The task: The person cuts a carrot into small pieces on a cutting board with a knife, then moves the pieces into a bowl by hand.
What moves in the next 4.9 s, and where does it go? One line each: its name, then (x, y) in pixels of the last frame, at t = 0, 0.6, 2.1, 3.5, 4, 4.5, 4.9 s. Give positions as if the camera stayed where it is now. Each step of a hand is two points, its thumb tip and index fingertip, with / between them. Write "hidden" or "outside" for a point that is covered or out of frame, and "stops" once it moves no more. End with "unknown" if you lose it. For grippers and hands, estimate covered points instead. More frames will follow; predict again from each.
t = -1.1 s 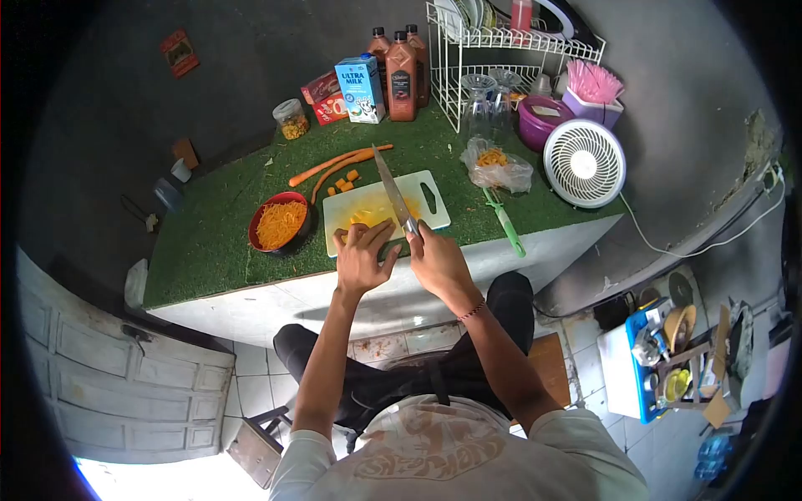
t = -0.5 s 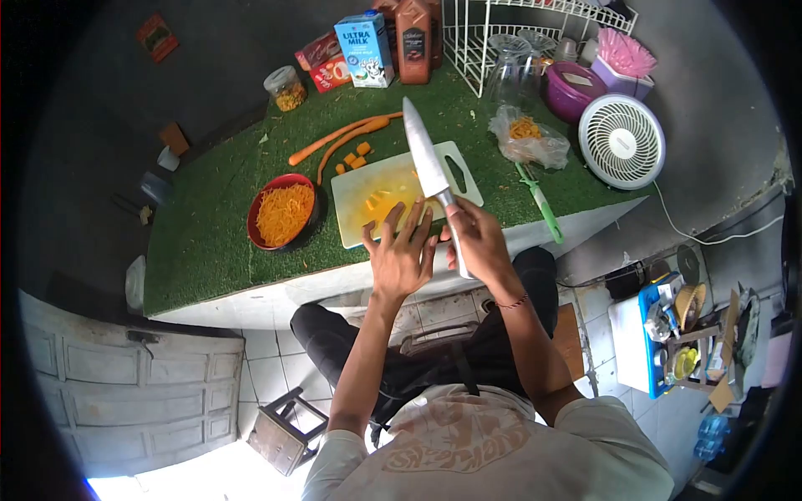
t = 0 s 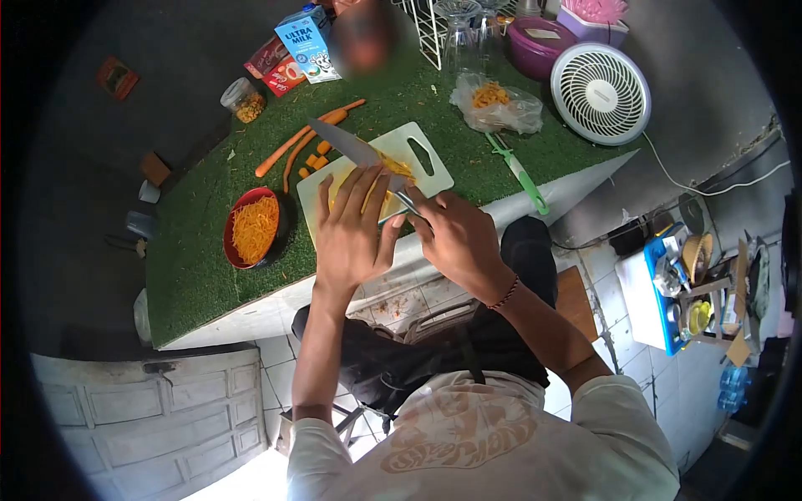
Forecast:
steel kitchen knife: (376, 168) (373, 182) (403, 218) (392, 189) (373, 201) (412, 176) (409, 183)
left hand: (400, 214)/(383, 174) (403, 215)/(384, 171) (320, 198)/(307, 155) (350, 212)/(338, 197) (354, 221)/(343, 207) (377, 471)/(437, 469) outside
right hand: (418, 222)/(413, 189) (414, 226)/(404, 195) (445, 259)/(447, 256) (426, 213)/(431, 221) (409, 226)/(421, 236) (442, 208)/(441, 202) (442, 221)/(439, 212)

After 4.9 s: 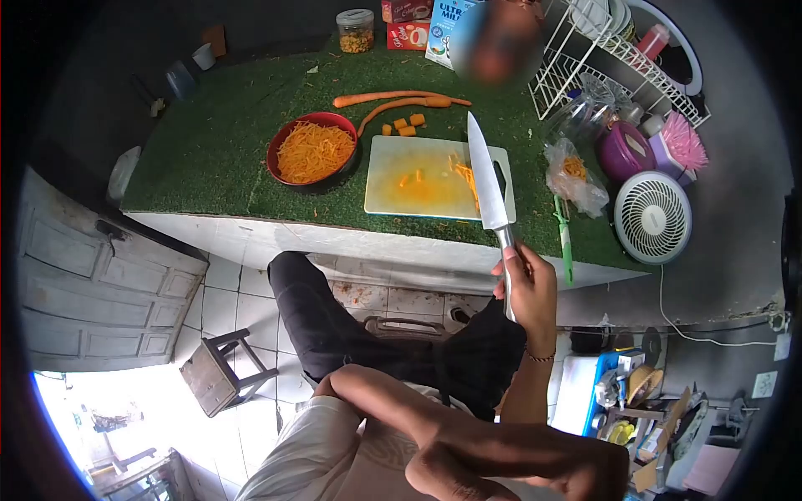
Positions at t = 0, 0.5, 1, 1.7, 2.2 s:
steel kitchen knife: (491, 200) (462, 207) (440, 194) (437, 196) (433, 174)
left hand: outside (415, 203)/(420, 190) (412, 199)/(417, 182) stops
right hand: (504, 249)/(498, 238) (480, 255)/(481, 237) (456, 240)/(457, 226) (450, 237)/(456, 225) (446, 210)/(448, 215)

